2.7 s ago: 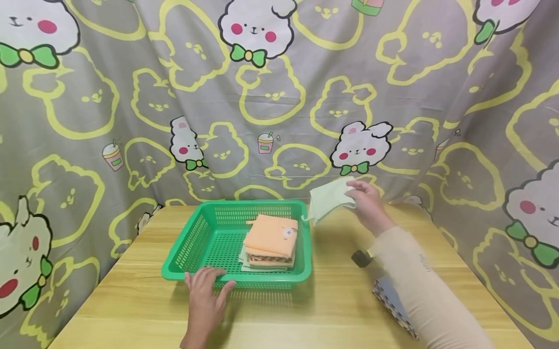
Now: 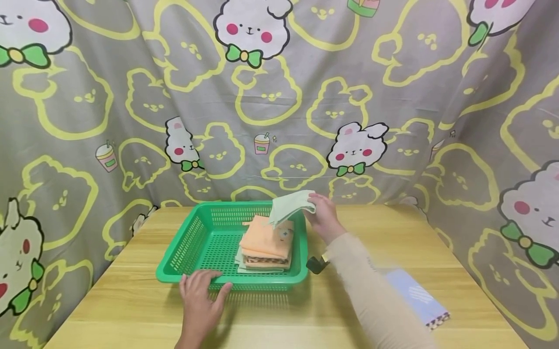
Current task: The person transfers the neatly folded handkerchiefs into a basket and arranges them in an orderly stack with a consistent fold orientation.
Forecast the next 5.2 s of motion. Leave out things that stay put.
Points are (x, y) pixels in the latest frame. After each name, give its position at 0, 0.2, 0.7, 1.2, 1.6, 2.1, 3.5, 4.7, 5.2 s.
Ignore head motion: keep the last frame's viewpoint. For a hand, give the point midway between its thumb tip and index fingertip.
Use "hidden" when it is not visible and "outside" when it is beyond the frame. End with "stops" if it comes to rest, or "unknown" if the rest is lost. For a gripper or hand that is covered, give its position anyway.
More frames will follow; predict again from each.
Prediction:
light green folded handkerchief: (292, 205) (290, 206) (285, 206) (279, 208) (271, 213) (269, 218) (264, 211) (266, 230) (266, 230)
right hand: (308, 197) (307, 198) (301, 199) (295, 201) (286, 207) (281, 213) (274, 207) (281, 220) (278, 219)

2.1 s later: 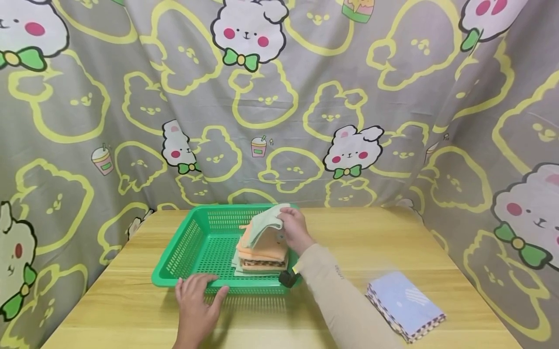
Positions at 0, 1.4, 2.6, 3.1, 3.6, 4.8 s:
light green folded handkerchief: (266, 220) (261, 213) (263, 232) stops
right hand: (278, 215) (271, 209) (278, 223) (275, 221) (275, 216) (317, 221)

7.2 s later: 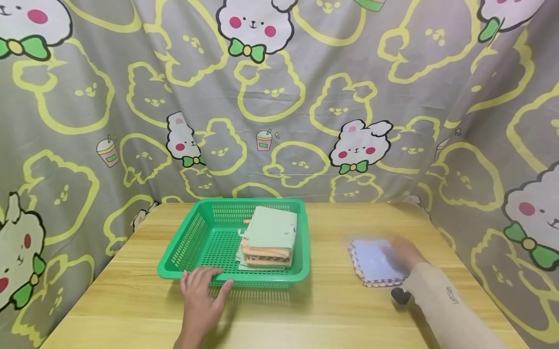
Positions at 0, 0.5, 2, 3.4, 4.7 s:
blue handkerchief with checkered trim: (377, 262) (372, 242) (372, 226) (368, 210) (357, 203)
right hand: (387, 243) (387, 244) (385, 218) (376, 197) (367, 186)

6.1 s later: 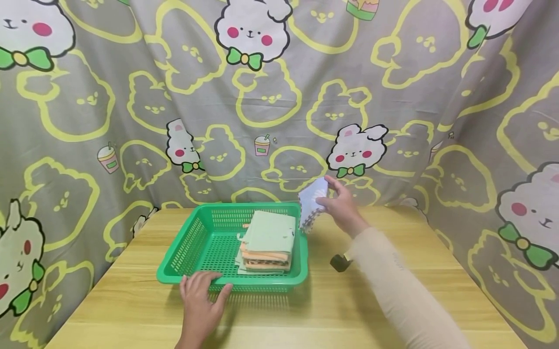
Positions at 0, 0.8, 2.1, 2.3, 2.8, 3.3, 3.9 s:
blue handkerchief with checkered trim: (313, 201) (297, 206) (261, 212) (253, 211) (259, 227) (262, 227) (265, 228)
right hand: (322, 188) (304, 192) (272, 203) (267, 204) (271, 218) (280, 222) (282, 224)

